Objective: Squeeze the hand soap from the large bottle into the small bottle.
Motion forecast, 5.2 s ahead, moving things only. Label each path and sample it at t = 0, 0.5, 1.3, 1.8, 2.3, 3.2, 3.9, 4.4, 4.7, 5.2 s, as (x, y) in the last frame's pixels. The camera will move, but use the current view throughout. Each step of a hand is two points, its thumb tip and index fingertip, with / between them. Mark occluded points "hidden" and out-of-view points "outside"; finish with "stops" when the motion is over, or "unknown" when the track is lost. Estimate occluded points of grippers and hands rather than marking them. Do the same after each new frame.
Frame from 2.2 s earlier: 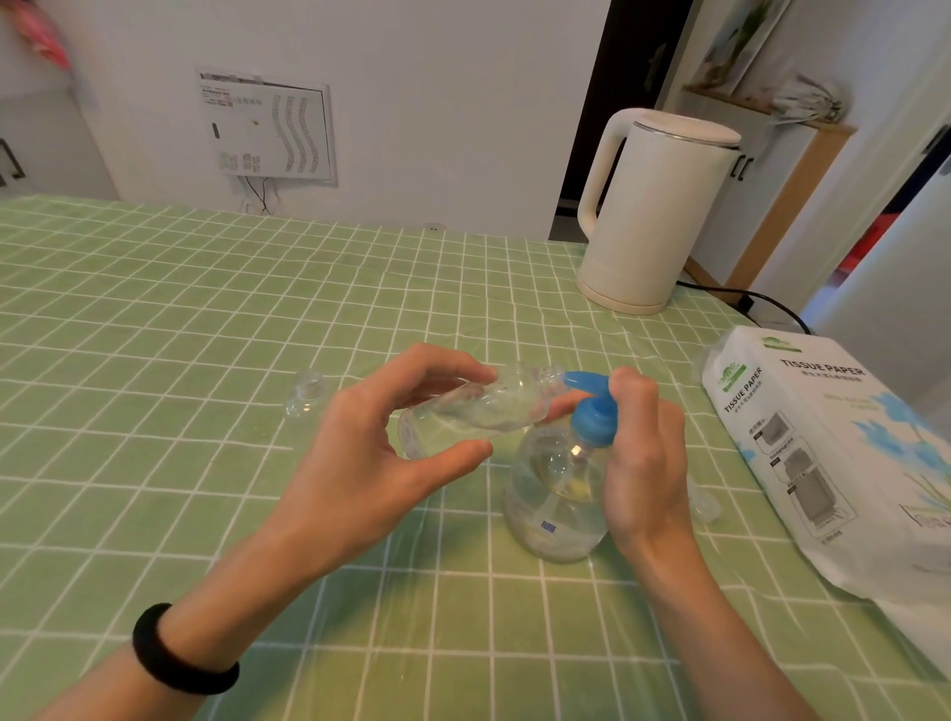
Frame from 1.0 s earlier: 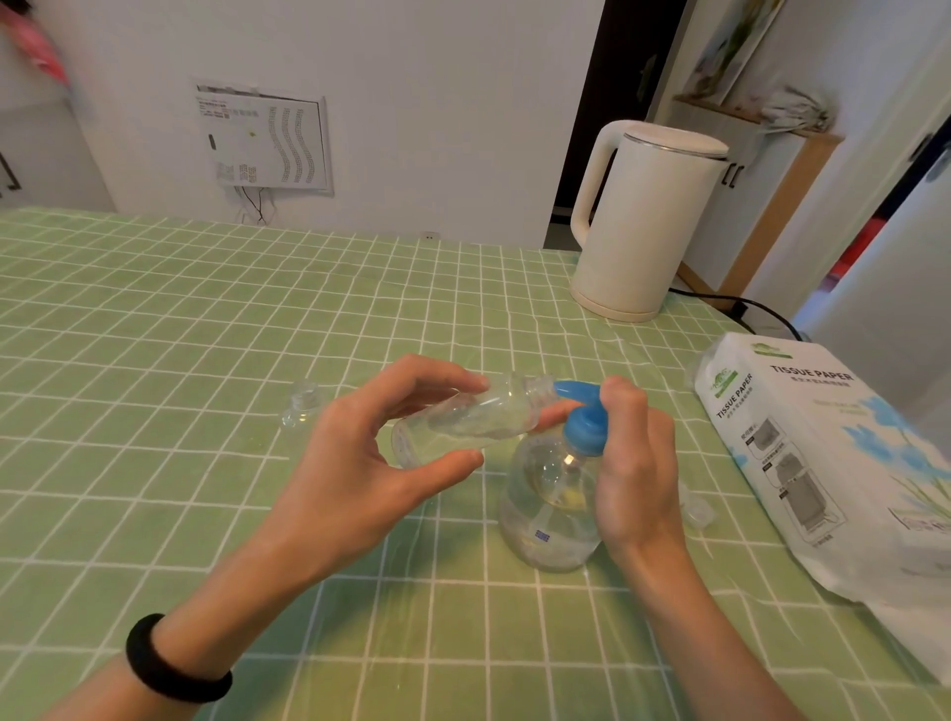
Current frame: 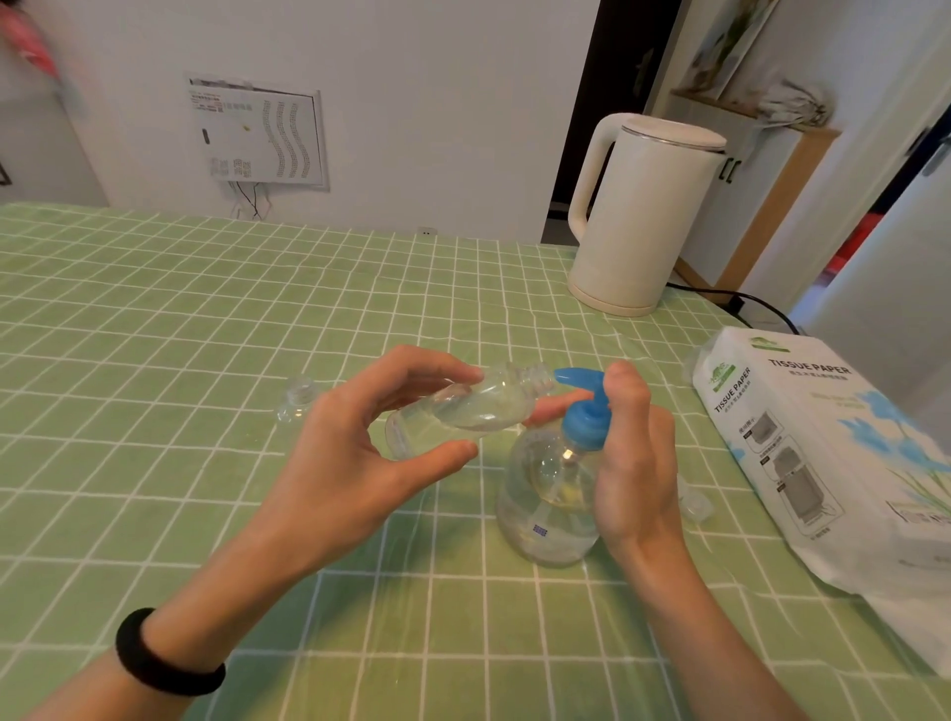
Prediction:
right hand: (625, 359)/(534, 390) (627, 355)/(537, 382) (623, 368)/(532, 413) stops

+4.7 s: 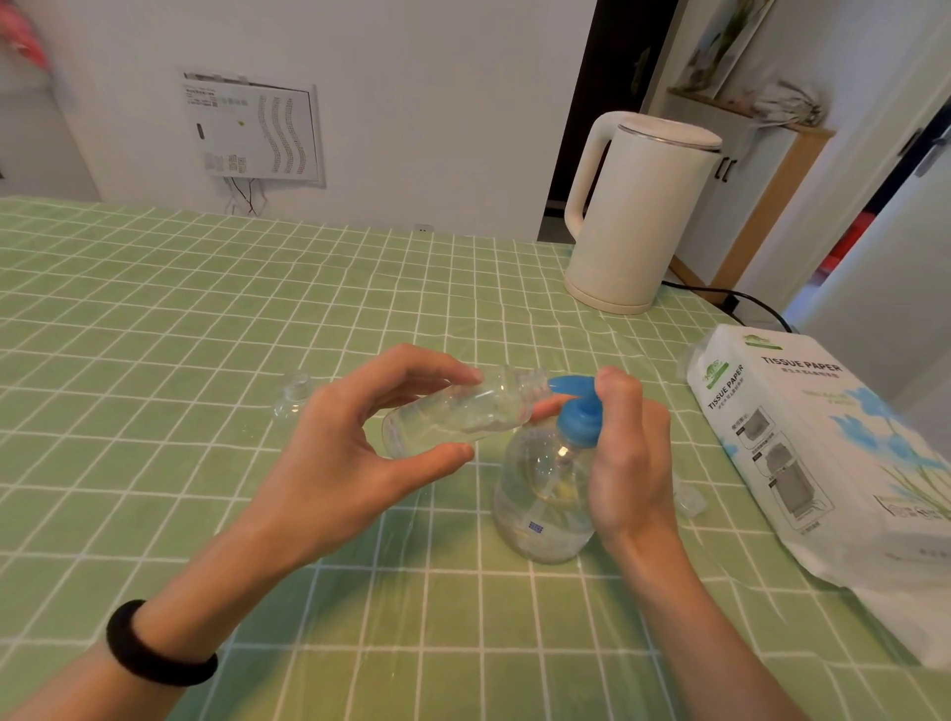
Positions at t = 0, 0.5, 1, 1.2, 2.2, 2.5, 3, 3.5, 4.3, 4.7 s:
right hand: (611, 367)/(529, 409) (610, 365)/(528, 407) (613, 359)/(528, 407) (609, 364)/(527, 408) (607, 367)/(533, 418) (626, 352)/(527, 409) (611, 364)/(539, 418) (618, 351)/(528, 417) (579, 283)/(549, 342) (558, 334)/(557, 358)

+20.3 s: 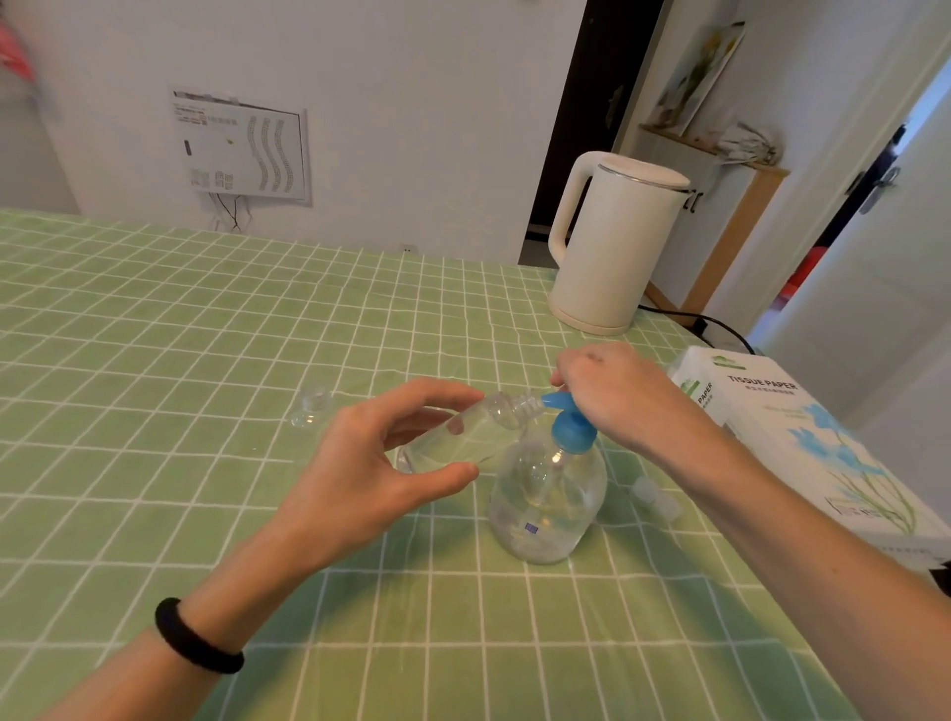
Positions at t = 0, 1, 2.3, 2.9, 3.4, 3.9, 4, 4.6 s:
right hand: (567, 357)/(559, 385) (564, 358)/(557, 388) (572, 349)/(578, 394) (566, 354)/(563, 380) (572, 349)/(570, 373) (571, 351)/(565, 375) stops

